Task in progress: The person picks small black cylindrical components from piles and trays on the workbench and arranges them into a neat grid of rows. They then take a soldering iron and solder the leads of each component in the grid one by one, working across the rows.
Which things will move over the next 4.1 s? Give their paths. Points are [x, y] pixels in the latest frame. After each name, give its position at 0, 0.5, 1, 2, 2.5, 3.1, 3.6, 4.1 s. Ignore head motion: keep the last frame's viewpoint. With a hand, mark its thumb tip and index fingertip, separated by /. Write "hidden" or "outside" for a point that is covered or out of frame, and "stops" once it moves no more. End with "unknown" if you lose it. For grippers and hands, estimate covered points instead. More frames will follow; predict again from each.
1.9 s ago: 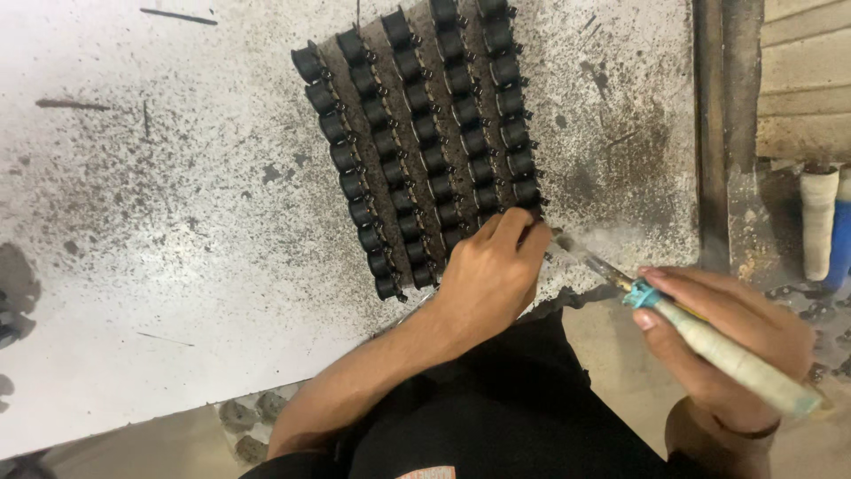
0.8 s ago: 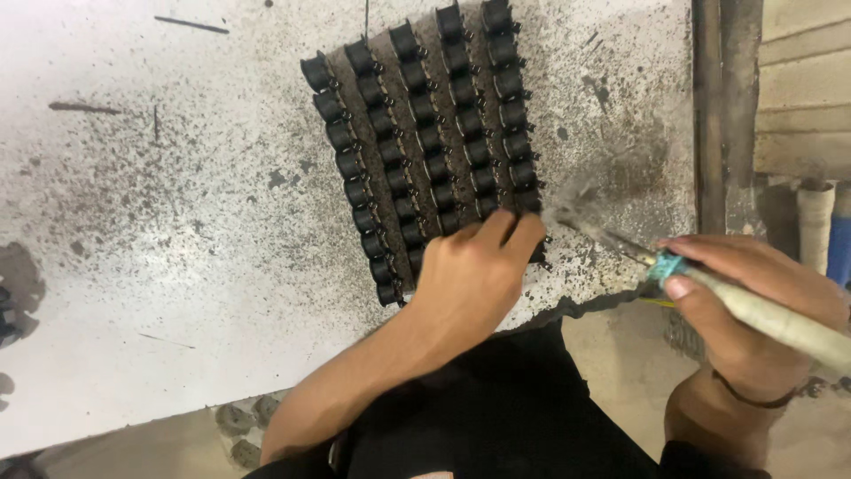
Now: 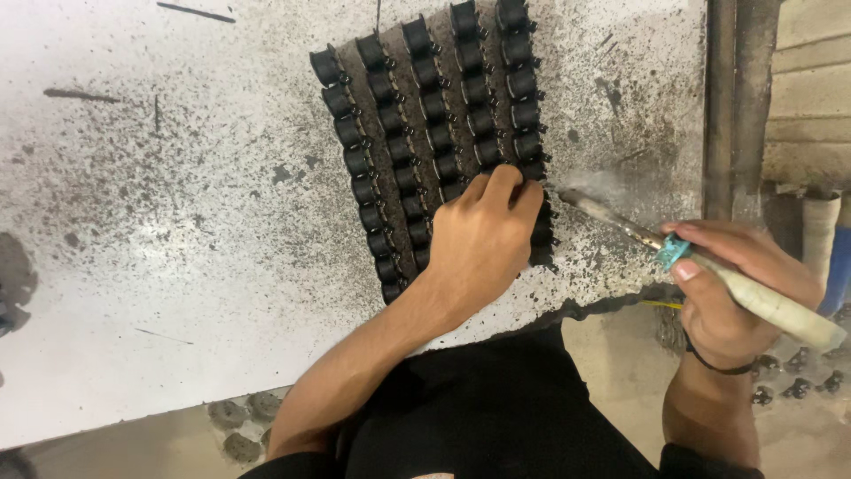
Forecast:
soldering iron with white handle and teal collar: [702, 266] [683, 262] [719, 246] [672, 226] [694, 189] [668, 191] [700, 157] [693, 142]
thin solder wire: hidden hidden hidden [403, 330] [392, 320] [421, 308] [375, 338] [404, 309]
left hand: [513, 218]/[532, 191] [521, 219]/[534, 192] [510, 232]/[535, 201] [523, 178]/[539, 152] [500, 114]/[524, 90] [525, 148]/[539, 117] [511, 48]/outside [521, 103]/[531, 87]
right hand: [683, 255]/[687, 229] [643, 246]/[661, 214] [686, 226]/[693, 201] [632, 212]/[650, 175] [685, 185]/[685, 166] [634, 182]/[650, 147] [686, 151]/[686, 133] [669, 130]/[682, 98]

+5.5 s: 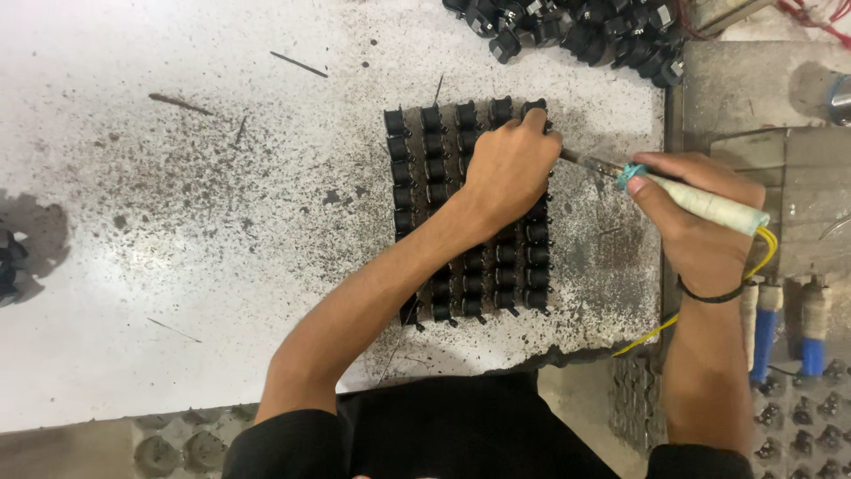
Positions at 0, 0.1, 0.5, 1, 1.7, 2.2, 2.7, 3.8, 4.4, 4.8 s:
soldering iron with white handle and teal collar: [660, 188] [658, 182] [676, 177] [660, 167] [675, 156] [608, 166] [590, 153] [603, 196] [593, 179] [612, 227]
thin solder wire: [403, 333] [404, 329] [431, 267] [396, 308] [397, 292] [370, 326] [372, 333] [359, 349] [364, 342] [366, 345]
left hand: [532, 158]/[539, 150] [532, 156]/[542, 145] [623, 2]/outside [518, 132]/[528, 123] [496, 112]/[501, 110] [480, 121]/[485, 115] [485, 129]/[496, 119] [475, 142]/[488, 135] [487, 148]/[500, 139] [467, 168]/[489, 149]
right hand: [631, 180]/[640, 164] [635, 178]/[642, 158] [662, 169]/[666, 147] [644, 163]/[651, 139] [655, 150]/[659, 127] [591, 162]/[597, 138] [570, 150]/[577, 128] [588, 192]/[598, 169] [574, 181]/[584, 153] [599, 219]/[611, 196]

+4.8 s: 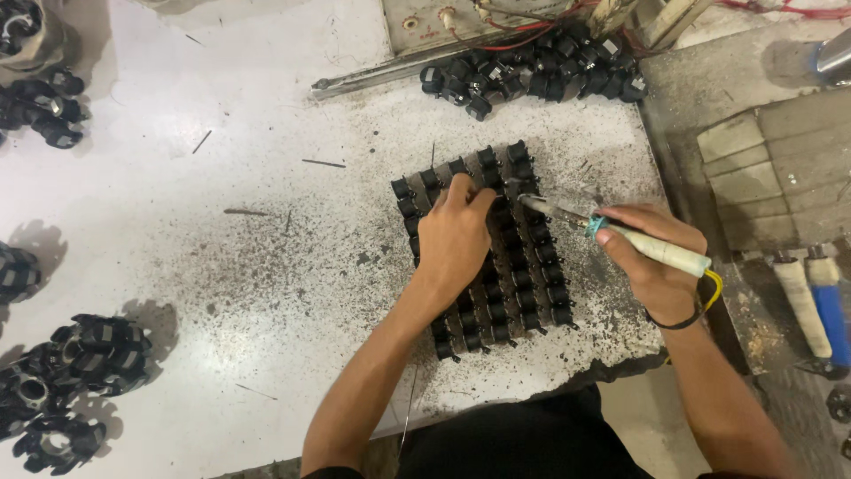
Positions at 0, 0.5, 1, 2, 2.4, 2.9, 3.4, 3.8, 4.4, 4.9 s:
soldering iron with white handle and teal collar: [616, 234] [605, 231] [630, 220] [608, 233] [623, 257] [609, 254] [629, 270] [633, 287] [624, 270] [642, 312]
thin solder wire: [414, 386] [415, 392] [417, 393] [416, 392] [415, 393] [416, 401] [414, 406] hidden hidden hidden
left hand: [473, 212]/[488, 192] [494, 226]/[501, 210] [481, 210]/[488, 200] [490, 224]/[498, 207] [486, 230]/[492, 218] [503, 246]/[511, 228] [488, 248]/[494, 232] [501, 263]/[513, 248] [505, 256]/[512, 242] [505, 283]/[516, 265]
right hand: [601, 229]/[605, 207] [585, 226]/[590, 200] [608, 218]/[611, 195] [592, 231]/[596, 206] [606, 252]/[610, 230] [586, 251]/[592, 224] [609, 261]/[611, 238] [615, 280]/[620, 262] [603, 273]/[606, 246] [630, 308]/[636, 290]

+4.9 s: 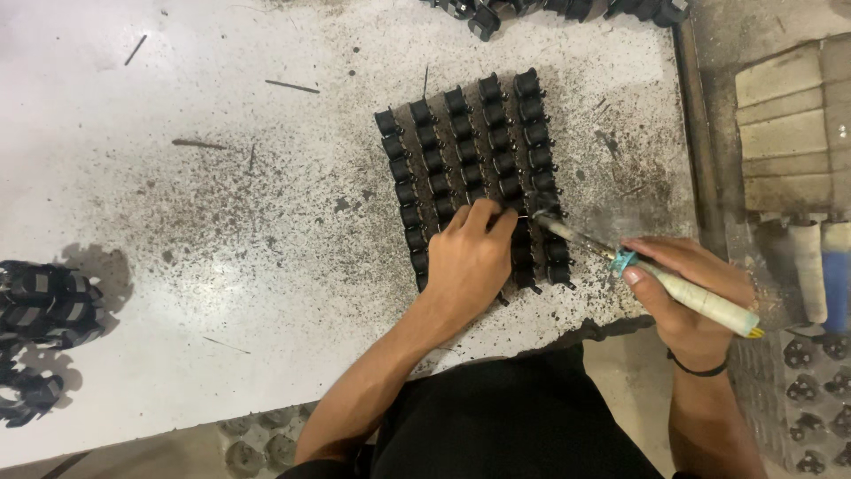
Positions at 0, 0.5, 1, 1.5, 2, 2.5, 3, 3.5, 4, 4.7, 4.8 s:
soldering iron with white handle and teal collar: [646, 273] [633, 275] [620, 270] [650, 306] [639, 306] [650, 302] [653, 338] [642, 340] [645, 335] [651, 369] [651, 369]
left hand: [500, 234]/[513, 215] [505, 245]/[516, 225] [516, 233]/[525, 214] [502, 255]/[515, 233] [515, 266]/[524, 247] [518, 247]/[516, 237] [513, 287]/[522, 268] [519, 286]/[529, 268] [528, 280]/[529, 260] [516, 306]/[524, 289] [519, 307]/[527, 290]
right hand: [634, 268]/[642, 248] [610, 269]/[622, 241] [594, 267]/[609, 237] [631, 300]/[644, 280] [613, 296]/[629, 272] [628, 293]/[641, 266] [636, 330]/[647, 306] [620, 327]/[633, 304] [619, 323]/[630, 302] [630, 357]/[644, 334] [629, 356]/[643, 337]

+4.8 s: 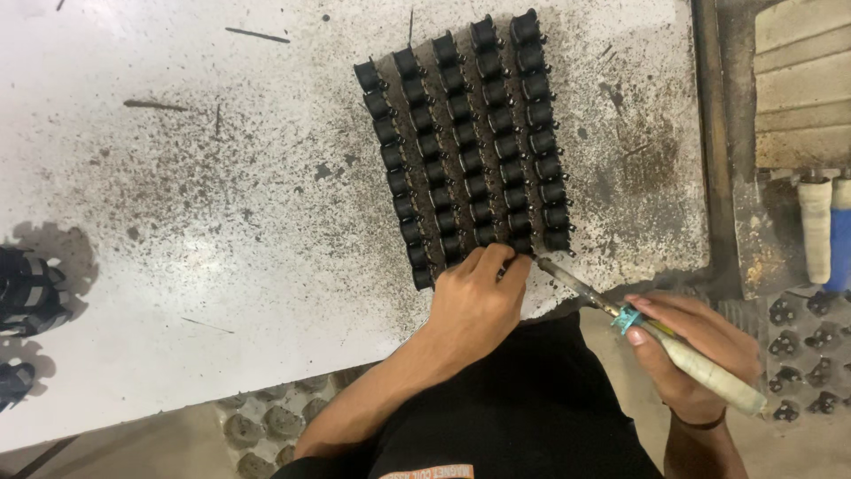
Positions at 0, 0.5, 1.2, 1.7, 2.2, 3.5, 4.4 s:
soldering iron with white handle and teal collar: [650, 334] [645, 330] [670, 316] [617, 347] [605, 352] [612, 324] [629, 290]
left hand: [515, 274]/[523, 257] [519, 277]/[526, 258] [471, 287]/[484, 273] [469, 297]/[485, 275] [482, 299]/[495, 274] [481, 275]/[494, 250] [460, 251]/[474, 214]
right hand: [628, 321]/[643, 302] [622, 318]/[639, 294] [649, 305]/[654, 286] [602, 339]/[613, 314] [581, 344]/[594, 316] [590, 310]/[602, 285] [616, 281]/[624, 260]

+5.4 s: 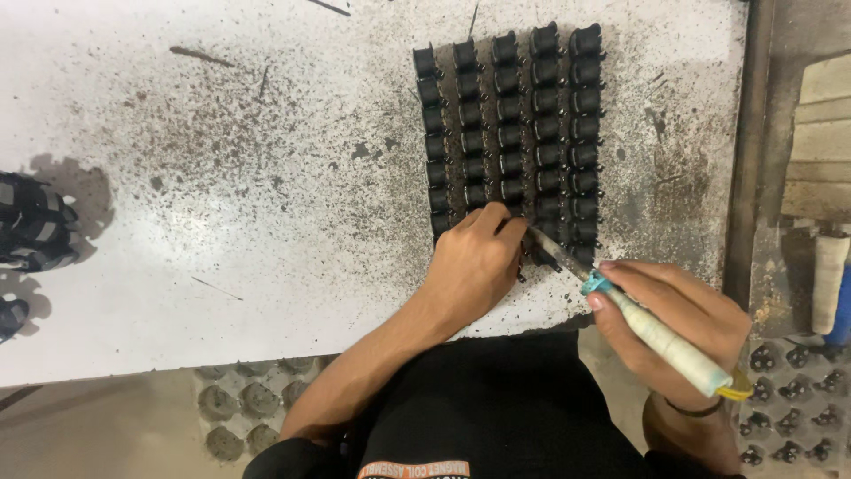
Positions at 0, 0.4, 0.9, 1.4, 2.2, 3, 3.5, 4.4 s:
soldering iron with white handle and teal collar: [622, 305] [647, 282] [629, 282] [628, 273] [638, 247] [658, 222] [644, 213] [680, 214]
left hand: [512, 248]/[519, 227] [487, 215]/[514, 182] [500, 234]/[516, 207] [511, 219]/[519, 199] [500, 211]/[515, 183] [488, 172]/[509, 155] [497, 172]/[512, 150] [486, 157]/[498, 153]
right hand: [600, 294]/[614, 266] [639, 274]/[645, 255] [604, 265]/[622, 246] [603, 262]/[619, 234] [622, 236]/[637, 211] [646, 208]/[649, 192] [622, 201]/[641, 176] [656, 198]/[672, 178]

